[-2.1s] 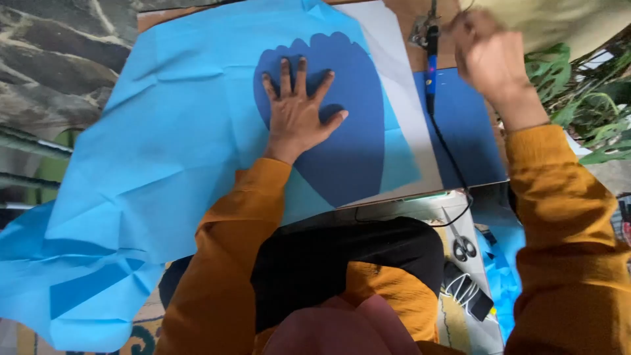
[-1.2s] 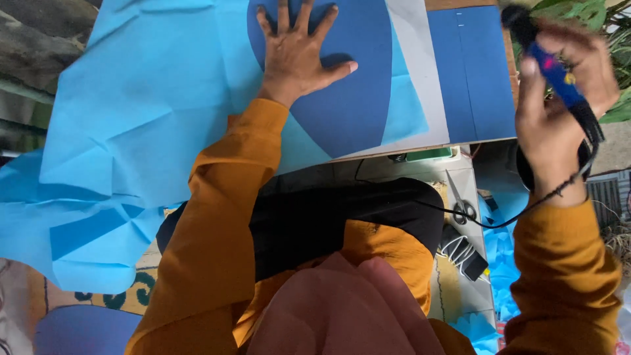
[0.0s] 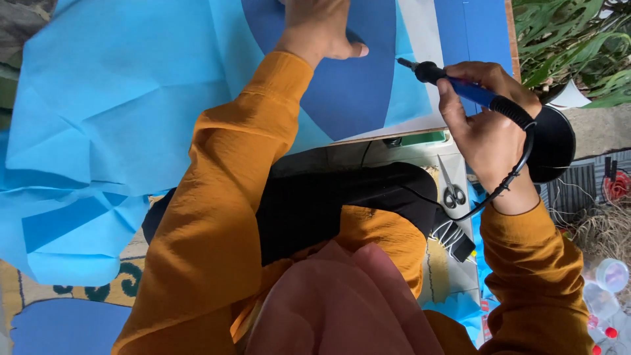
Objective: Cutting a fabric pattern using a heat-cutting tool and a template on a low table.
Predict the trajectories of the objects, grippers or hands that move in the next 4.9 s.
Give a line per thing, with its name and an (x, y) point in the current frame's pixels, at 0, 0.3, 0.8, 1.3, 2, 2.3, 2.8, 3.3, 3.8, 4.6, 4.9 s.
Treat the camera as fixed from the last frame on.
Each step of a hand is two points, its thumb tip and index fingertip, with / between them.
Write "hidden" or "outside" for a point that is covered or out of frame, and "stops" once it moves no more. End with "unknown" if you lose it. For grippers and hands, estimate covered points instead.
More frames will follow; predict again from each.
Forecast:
blue and black corded soldering iron: (469, 91) (466, 99) (462, 123) (459, 147) (455, 174) (457, 173) (479, 162) (473, 147) (465, 122) (464, 50) (461, 29)
left hand: (365, 50)/outside (368, 66)/(360, 15) (368, 91)/(355, 34) (375, 86)/(352, 35) (376, 85)/(346, 54) (376, 86)/(349, 49) (375, 85)/(355, 31) (373, 86)/(355, 19) (372, 84)/outside (369, 90)/(360, 3) (368, 89)/(360, 6)
right hand: (441, 81)/(455, 71) (437, 90)/(452, 77) (435, 112)/(446, 99) (431, 135)/(441, 122) (422, 160)/(437, 152) (424, 159)/(437, 153) (441, 145)/(457, 133) (440, 131)/(452, 122) (434, 109)/(449, 98) (435, 43)/(448, 34) (434, 22)/(448, 15)

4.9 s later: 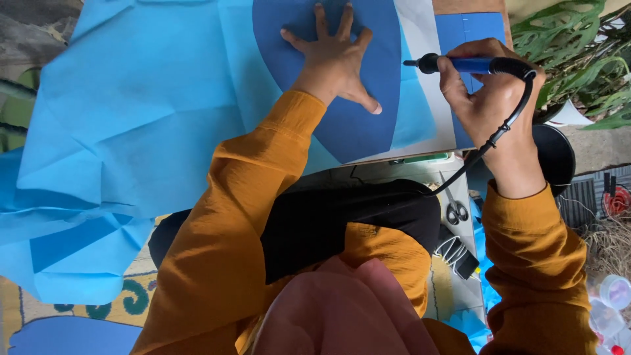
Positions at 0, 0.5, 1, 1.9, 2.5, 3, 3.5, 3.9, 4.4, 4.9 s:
blue and black corded soldering iron: (467, 65) (467, 45) (462, 23) outside outside outside outside outside outside outside
left hand: (376, 115)/(368, 37) (378, 89)/(368, 36) (372, 91)/(370, 25) (372, 93)/(370, 25) (373, 93)/(371, 29) (374, 94)/(371, 20) stops
right hand: (441, 58)/(455, 52) (442, 38)/(456, 38) (436, 17)/(451, 17) outside outside outside outside outside outside outside

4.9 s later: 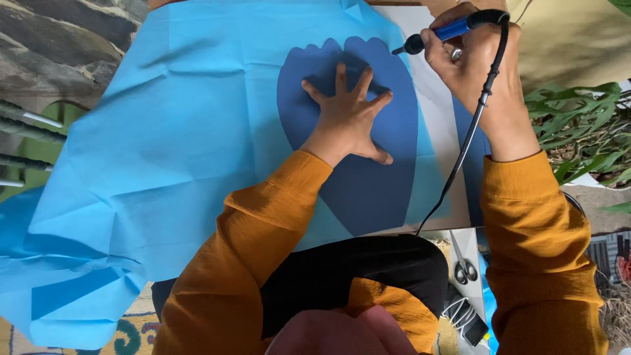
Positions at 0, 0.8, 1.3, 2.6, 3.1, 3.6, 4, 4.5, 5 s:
blue and black corded soldering iron: (450, 31) (421, 10) (409, 11) (383, 12) (368, 7) (361, 13) (353, 5) (342, 10) (325, 15)
left hand: (389, 164)/(389, 96) (392, 166)/(376, 83) stops
right hand: (424, 30)/(437, 28) (399, 9)/(414, 7) (385, 10)/(398, 5) (359, 16)/(373, 2) (341, 11)/(355, 4) (337, 22)/(344, 11) (327, 13)/(336, 4) (316, 19)/(326, 10) (301, 25)/(310, 15)

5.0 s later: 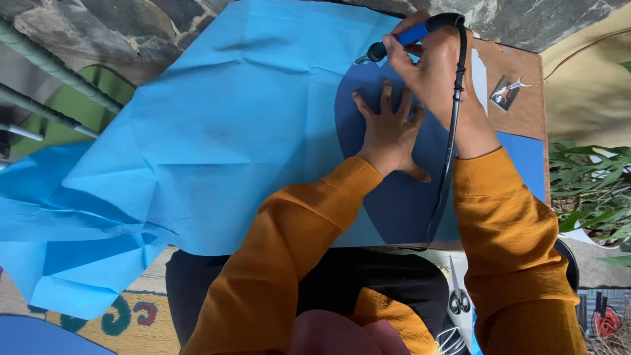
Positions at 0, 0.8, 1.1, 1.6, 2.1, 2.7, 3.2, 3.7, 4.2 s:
blue and black corded soldering iron: (410, 35) (397, 48) (394, 57) (390, 71) (389, 70) (387, 88) (382, 99) (388, 123) (384, 121)
left hand: (429, 182)/(421, 106) (430, 183)/(429, 97) (431, 181)/(430, 96) (429, 181)/(427, 94) (430, 181)/(425, 95) (429, 171)/(427, 97) (423, 176)/(433, 126) (427, 186)/(425, 133) (420, 183)/(425, 141)
right hand: (387, 39)/(396, 32) (374, 53)/(381, 43) (370, 65)/(376, 54) (368, 77)/(378, 74) (364, 78)/(375, 71) (363, 93)/(392, 119) (358, 104)/(369, 102) (364, 126)/(371, 119) (360, 116)/(370, 122)

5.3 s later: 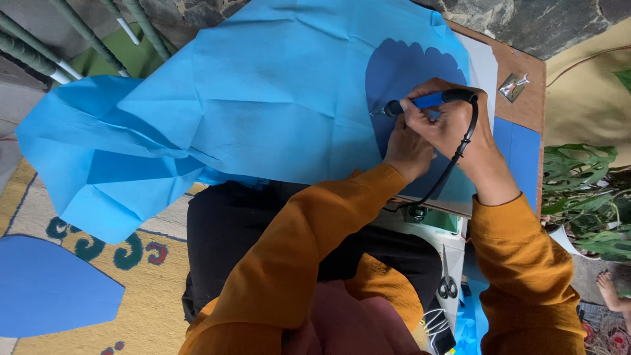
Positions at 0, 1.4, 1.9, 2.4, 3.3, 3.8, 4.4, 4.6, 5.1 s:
blue and black corded soldering iron: (427, 101) (546, 259) (432, 190) (426, 181) (443, 205) (451, 218) (462, 233) (464, 236) (468, 239)
left hand: (440, 152)/(433, 126) (403, 127)/(414, 128) (403, 137)/(414, 91) (405, 140)/(415, 95) (402, 149)/(418, 92) (399, 155)/(414, 93) (400, 154)/(411, 98) (402, 156)/(411, 109) (401, 171)/(428, 111)
right hand: (404, 95)/(409, 99) (525, 240)/(539, 231) (412, 170)/(419, 169) (405, 161)/(413, 162) (420, 184)/(427, 186) (428, 198)/(435, 199) (437, 211)/(446, 211) (439, 213)/(447, 212) (443, 217)/(451, 217)

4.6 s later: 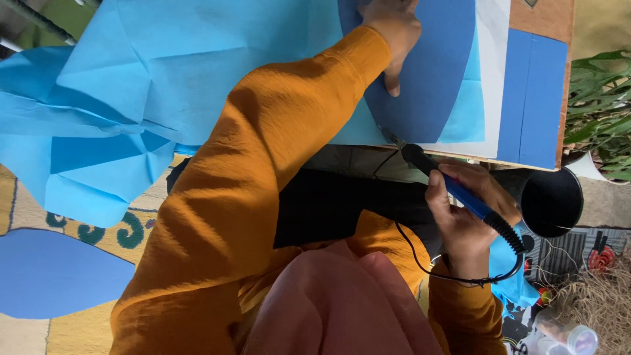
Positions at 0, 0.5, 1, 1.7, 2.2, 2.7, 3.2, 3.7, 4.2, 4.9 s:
blue and black corded soldering iron: (463, 195) (469, 199) (474, 207) (481, 212) (476, 212) (610, 212) (564, 5) (532, 20) (529, 33) (523, 28)
left hand: (396, 100)/(403, 38) (392, 120)/(423, 37) (390, 120)/(418, 39) (392, 118)/(421, 35) (391, 117)/(420, 36) (393, 117)/(425, 34) (394, 116)/(422, 37) (391, 118)/(421, 37) stops
right hand: (432, 170)/(444, 168) (437, 176)/(449, 174) (441, 181)/(453, 180) (447, 185)/(457, 185) (444, 184)/(453, 186) (586, 186)/(604, 178) (575, 11)/outside (537, 31)/(526, 12) (539, 7)/outside outside

